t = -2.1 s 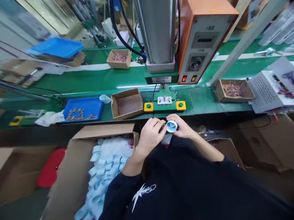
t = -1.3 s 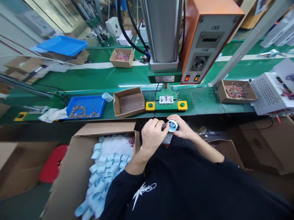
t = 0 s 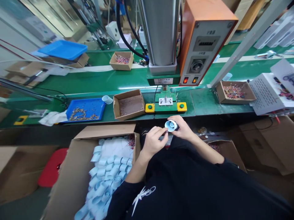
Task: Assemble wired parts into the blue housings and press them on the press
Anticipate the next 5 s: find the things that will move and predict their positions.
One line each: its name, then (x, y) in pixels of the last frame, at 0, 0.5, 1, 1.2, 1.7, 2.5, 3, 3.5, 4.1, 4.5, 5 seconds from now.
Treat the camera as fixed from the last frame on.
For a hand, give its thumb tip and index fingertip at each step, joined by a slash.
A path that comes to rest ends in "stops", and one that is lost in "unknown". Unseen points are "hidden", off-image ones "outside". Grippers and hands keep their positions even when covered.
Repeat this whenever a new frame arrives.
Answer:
light blue cylindrical housing: (170, 126) (171, 128) (170, 129) (170, 129) (170, 132) (175, 101) (166, 96) (165, 94) (167, 98) stops
left hand: (166, 132)/(169, 130) (167, 130)/(169, 127) (169, 129)/(169, 129) (169, 130)/(170, 132) (174, 129)/(169, 118) (144, 106)/(142, 106) (145, 107)/(142, 106) (141, 97)/(142, 98) (143, 107)/(144, 108) (149, 110)/(152, 110) (157, 98)/(157, 99)
right hand: (168, 130)/(167, 120) (167, 132)/(166, 122) (166, 133)/(165, 124) (166, 134)/(164, 126) (168, 134)/(166, 126) (170, 105)/(174, 95) (163, 99)/(166, 89) (162, 99)/(165, 90) (175, 104)/(176, 99) (179, 107)/(179, 106) (182, 108)/(181, 108)

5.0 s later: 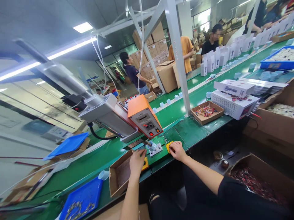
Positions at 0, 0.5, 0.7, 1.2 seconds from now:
left hand: (144, 151)/(146, 151) (147, 146)/(147, 146) stops

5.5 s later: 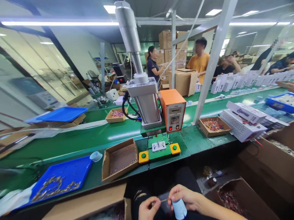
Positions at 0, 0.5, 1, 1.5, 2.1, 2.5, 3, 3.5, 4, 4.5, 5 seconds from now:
light blue cylindrical housing: (179, 208) (180, 213) (169, 176) (171, 180) (169, 186) (168, 186) (168, 188) (168, 190) (160, 194) (154, 202) (154, 205)
small part with thin wires: (160, 201) (158, 206) (156, 189) (159, 188) (161, 190) (162, 197) (160, 194) hidden hidden hidden hidden
left hand: (162, 202)/(160, 206) (154, 203)/(155, 206) (156, 195)/(156, 192) (159, 193)/(158, 193) (161, 190)/(162, 189) (164, 191)/(165, 195) (166, 190)/(167, 194) (166, 189)/(167, 192) (163, 192)/(162, 197) (153, 198)/(154, 208) (155, 206)/(153, 209)
right hand: (173, 203)/(170, 202) (172, 203)/(169, 207) (167, 187)/(163, 171) (163, 188)/(167, 176) (163, 190)/(164, 180) (165, 191)/(162, 178) (164, 194)/(161, 182) (166, 189)/(160, 183) (162, 200)/(154, 188) outside/(149, 196) outside/(152, 194)

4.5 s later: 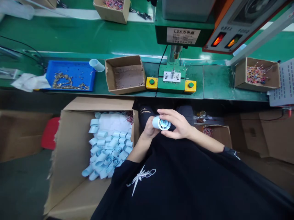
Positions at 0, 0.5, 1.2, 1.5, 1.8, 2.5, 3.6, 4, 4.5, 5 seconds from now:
light blue cylindrical housing: (161, 123) (160, 125) (161, 124) (161, 124) (160, 124) (160, 125) (160, 126) (158, 126) (160, 127) (167, 118)
left hand: (161, 121)/(159, 125) (161, 125)/(159, 125) (162, 125)/(161, 123) (161, 124)/(160, 123) (160, 125)/(159, 125) (160, 125)/(159, 126) (160, 126)/(159, 129) (157, 124)/(156, 128) (159, 125)/(158, 128) (165, 123)/(165, 123)
right hand: (160, 135)/(158, 119) (161, 136)/(161, 118) (162, 134)/(165, 124) (162, 134)/(162, 122) (162, 135)/(162, 124) (161, 134)/(163, 124) (161, 135)/(164, 124) (163, 133)/(163, 128) (168, 127)/(167, 128) (170, 111)/(173, 110)

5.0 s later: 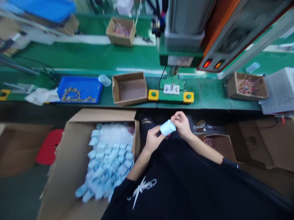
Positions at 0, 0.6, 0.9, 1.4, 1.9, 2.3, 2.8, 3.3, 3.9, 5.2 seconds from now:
light blue cylindrical housing: (168, 128) (171, 128) (172, 127) (173, 127) (174, 127) (175, 128) (175, 125) (172, 123) (168, 124) (170, 130)
left hand: (166, 133)/(166, 133) (167, 129)/(167, 131) (168, 128)/(168, 130) (168, 126)/(170, 123) (167, 127)/(169, 127) (171, 126)/(173, 128) (177, 127)/(175, 118) (176, 124)/(172, 113) (170, 124)/(166, 111) (173, 126)/(168, 115)
right hand: (171, 121)/(173, 120) (176, 120)/(174, 118) (180, 120)/(178, 118) (173, 122)/(172, 121) (177, 121)/(176, 121) (178, 123)/(178, 121) (177, 119)/(178, 118) (174, 112)/(174, 111) (171, 128)/(169, 115) (166, 133)/(163, 124)

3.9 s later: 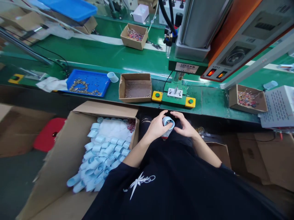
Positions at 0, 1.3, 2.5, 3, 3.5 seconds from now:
light blue cylindrical housing: (169, 123) (170, 129) (205, 95) (194, 88) (183, 81)
left hand: (171, 124)/(168, 111) (173, 126)/(169, 116) (157, 118)/(156, 113) (121, 142)/(122, 142) (125, 135)/(120, 133)
right hand: (171, 127)/(170, 115) (166, 132)/(164, 123) (197, 104)/(198, 100) unknown

